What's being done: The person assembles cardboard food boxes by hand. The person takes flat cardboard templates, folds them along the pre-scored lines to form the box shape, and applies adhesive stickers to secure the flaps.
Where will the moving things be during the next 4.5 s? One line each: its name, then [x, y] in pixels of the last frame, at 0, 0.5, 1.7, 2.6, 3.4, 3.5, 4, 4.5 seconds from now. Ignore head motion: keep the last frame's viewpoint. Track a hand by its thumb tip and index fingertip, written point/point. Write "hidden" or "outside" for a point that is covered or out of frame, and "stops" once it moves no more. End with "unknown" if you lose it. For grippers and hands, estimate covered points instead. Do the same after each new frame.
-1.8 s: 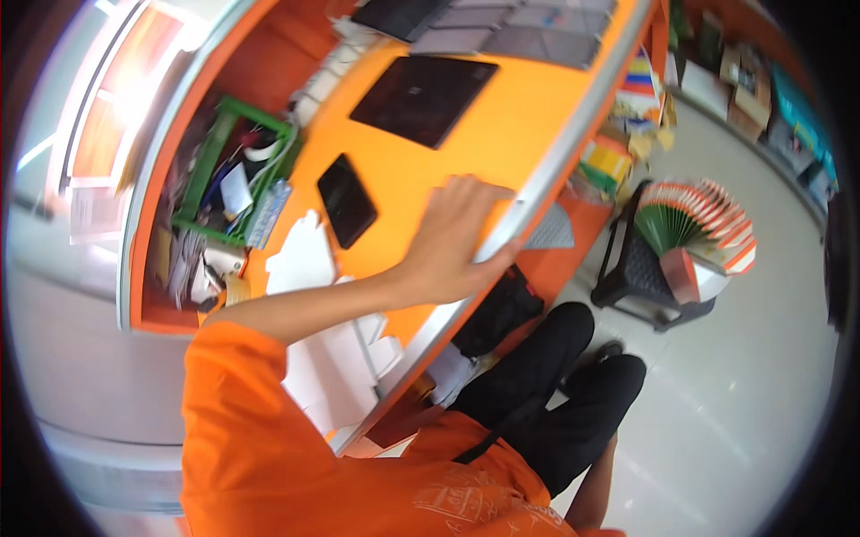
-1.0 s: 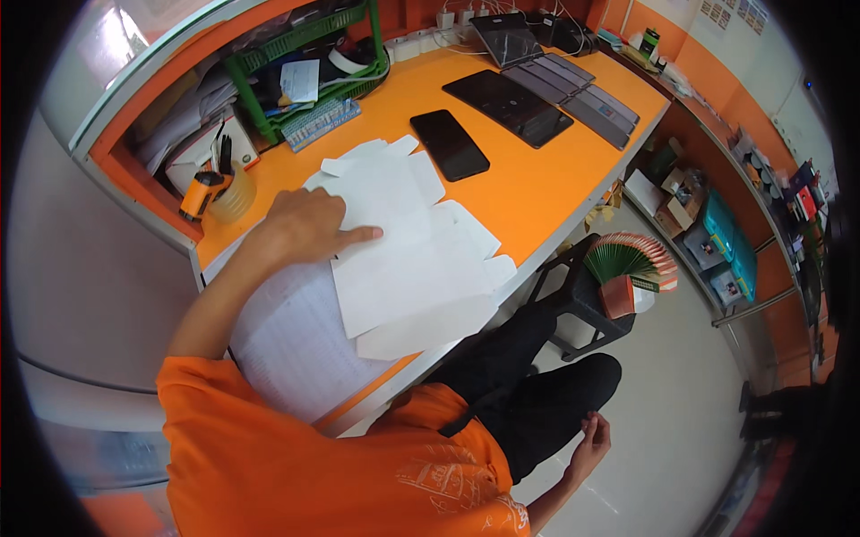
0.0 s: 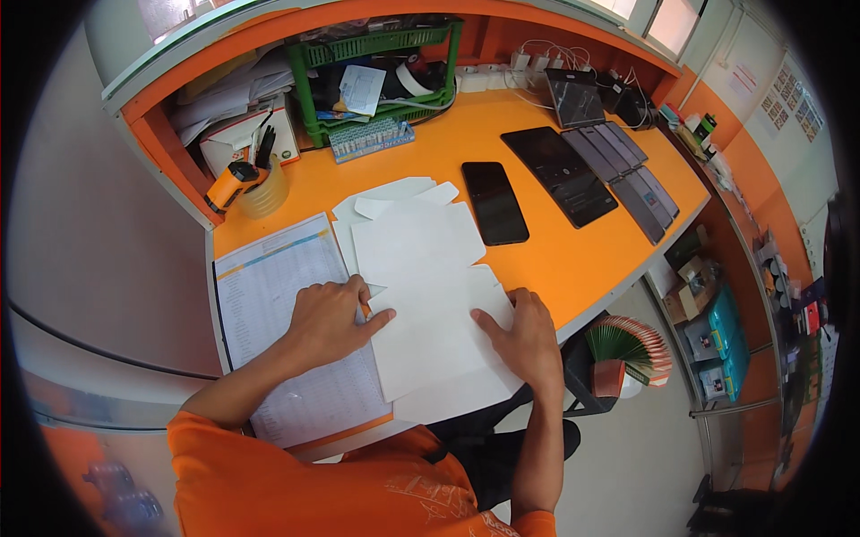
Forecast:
stack of flat white cardboard templates: [427, 295] [483, 224] [445, 242] [586, 384] [513, 468] stops
left hand: [388, 318]/[358, 305] [397, 286]/[391, 246] [404, 260]/[401, 243] [517, 433]/[510, 412] [515, 446]/[536, 424] [506, 444]/[524, 426] [507, 436]/[514, 431] [505, 438]/[512, 434]
right hand: [483, 314]/[511, 300] [520, 309]/[548, 297] [494, 282]/[510, 261] [572, 451]/[571, 434] [526, 468]/[532, 455] [526, 471]/[532, 460] [521, 478]/[523, 464] [519, 484]/[520, 475]

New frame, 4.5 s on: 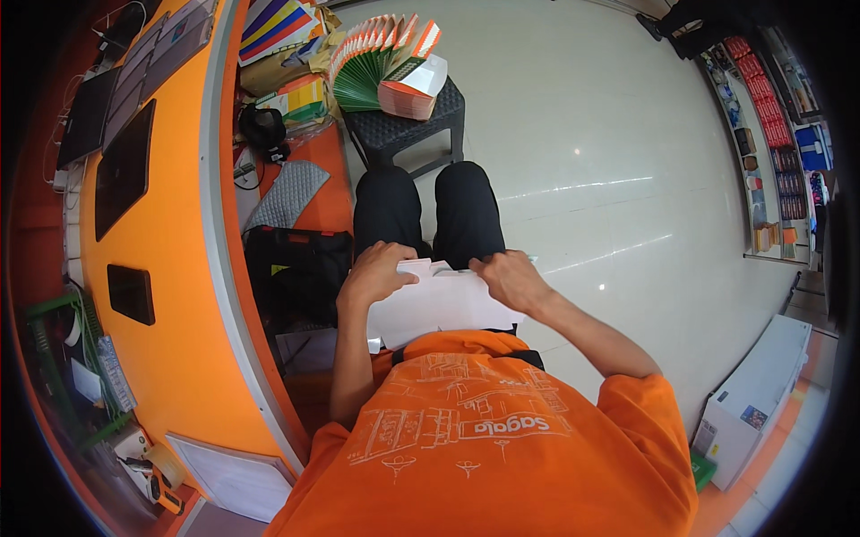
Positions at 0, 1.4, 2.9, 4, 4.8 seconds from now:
stack of flat white cardboard templates: [441, 302] [443, 298] [213, 416] stops
cardboard box template with green and orange print: hidden hidden [448, 291] [435, 253] [465, 233]
left hand: [414, 279]/[415, 264] [412, 276]/[415, 266] [408, 257]/[398, 234] [383, 248]/[369, 240] [406, 202]/[413, 192]
right hand: [490, 273]/[479, 266] [484, 226]/[490, 241] [490, 250]/[474, 242] [507, 291]/[520, 282] [481, 199]/[480, 193]

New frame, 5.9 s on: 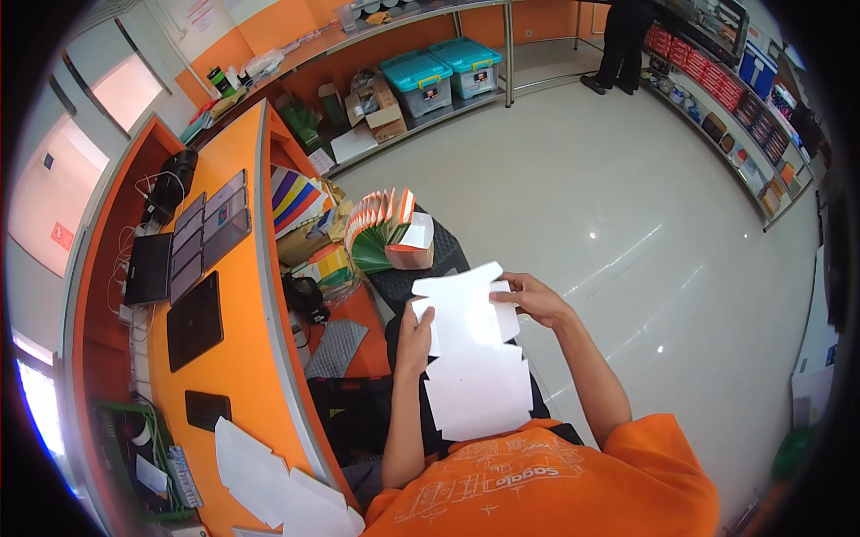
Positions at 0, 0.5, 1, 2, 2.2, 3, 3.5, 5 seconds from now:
cardboard box template with green and orange print: [473, 352] [483, 362] [479, 366] [482, 362] [484, 362] [489, 372] stops
left hand: [430, 308]/[429, 297] [445, 301]/[444, 300] [443, 305]/[439, 303] [454, 306]/[447, 300] [458, 312]/[458, 298] [465, 321]/[467, 315] [457, 311]/[452, 305] [480, 376]/[450, 355]
right hand: [491, 300]/[486, 293] [496, 295]/[504, 295] [492, 299]/[496, 302] [490, 295]/[490, 286] [492, 305]/[487, 297] [498, 322]/[494, 315] [492, 303]/[496, 299] [501, 315]/[497, 305]

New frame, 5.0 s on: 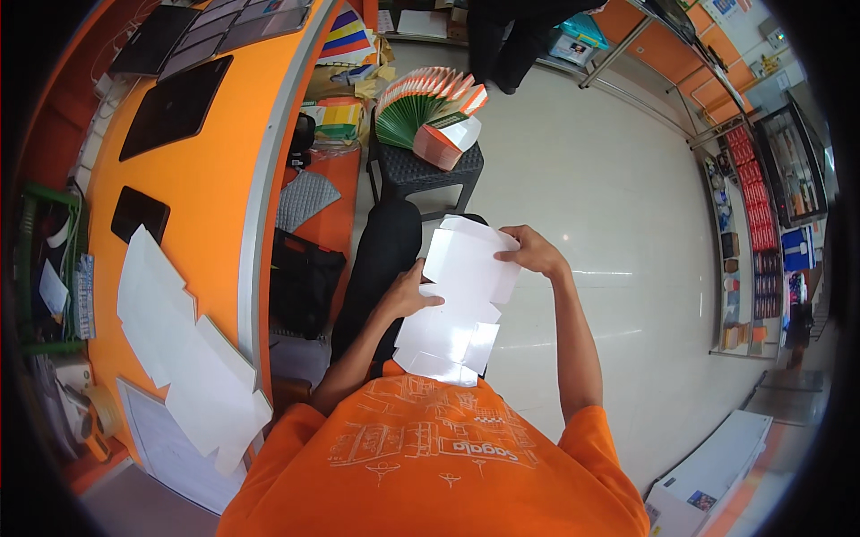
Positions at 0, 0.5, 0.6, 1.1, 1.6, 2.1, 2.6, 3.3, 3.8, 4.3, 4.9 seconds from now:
cardboard box template with green and orange print: [457, 302] [465, 300] [465, 309] [465, 310] [469, 309] [463, 319] [472, 311] [458, 334] [456, 342] [460, 317] [458, 278]
left hand: [443, 303]/[422, 266] [455, 285]/[450, 267] [460, 286]/[457, 271] [447, 295]/[449, 278] [457, 299]/[453, 278] [457, 305]/[452, 287] [460, 283]/[447, 276] [434, 302]/[452, 287] [473, 319]/[459, 308] [429, 278]/[442, 277] [439, 277]/[439, 272]
right hand: [499, 257]/[499, 245] [510, 289]/[511, 260] [508, 297]/[504, 271] [465, 321]/[462, 295] [483, 323]/[474, 288] [491, 307]/[483, 276] [485, 331]/[468, 299] [447, 389]/[446, 350] [445, 388]/[446, 349] [496, 297]/[493, 282] [492, 308]/[489, 308]

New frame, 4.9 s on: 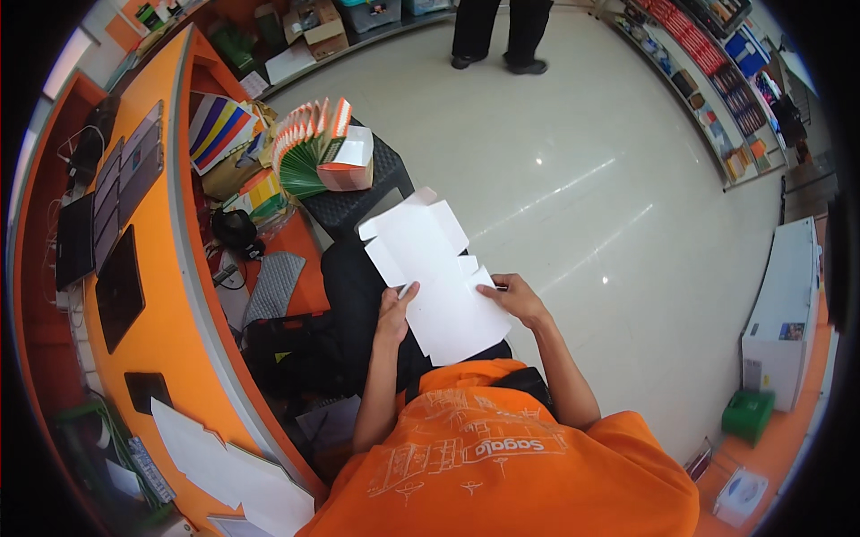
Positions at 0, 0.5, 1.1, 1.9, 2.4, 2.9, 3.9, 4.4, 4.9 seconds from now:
cardboard box template with green and orange print: [435, 278] [431, 256] [434, 243] [389, 282] [401, 299] [393, 301] [390, 304] [386, 297] [396, 306]
left hand: [418, 286]/[418, 281] [409, 266]/[410, 260] [432, 281]/[431, 265] [420, 315]/[424, 315] [437, 335]/[441, 312] [442, 331]/[442, 308] [447, 328]/[446, 308] [437, 307]/[439, 298] [436, 304]/[436, 292]
right hand: [479, 290]/[479, 288] [474, 235]/[472, 248] [476, 258]/[474, 248] [431, 261]/[429, 260] [425, 278]/[418, 270] [428, 267]/[422, 265] [424, 265]/[418, 263] [424, 262]/[411, 258] [427, 265]/[415, 241]

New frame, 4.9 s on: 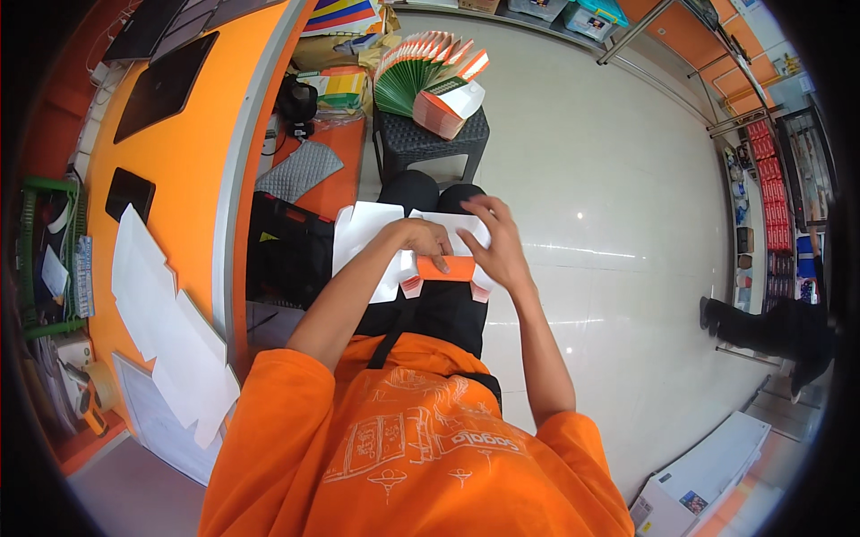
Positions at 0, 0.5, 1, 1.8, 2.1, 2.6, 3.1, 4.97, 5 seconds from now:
left hand: [445, 275]/[448, 264] [452, 291]/[454, 269] [414, 289]/[419, 280] [402, 279]/[410, 266] [433, 226]/[437, 196] [420, 226]/[428, 205] [418, 232]/[421, 230] [431, 226]/[421, 218] [431, 226]/[421, 217]
right hand: [463, 236]/[466, 209] [495, 296]/[491, 277] [498, 290]/[492, 275] [485, 282]/[477, 274] [480, 302]/[478, 284] [490, 242]/[491, 225] [490, 260]/[490, 251] [463, 241]/[468, 232] [462, 241]/[467, 231]

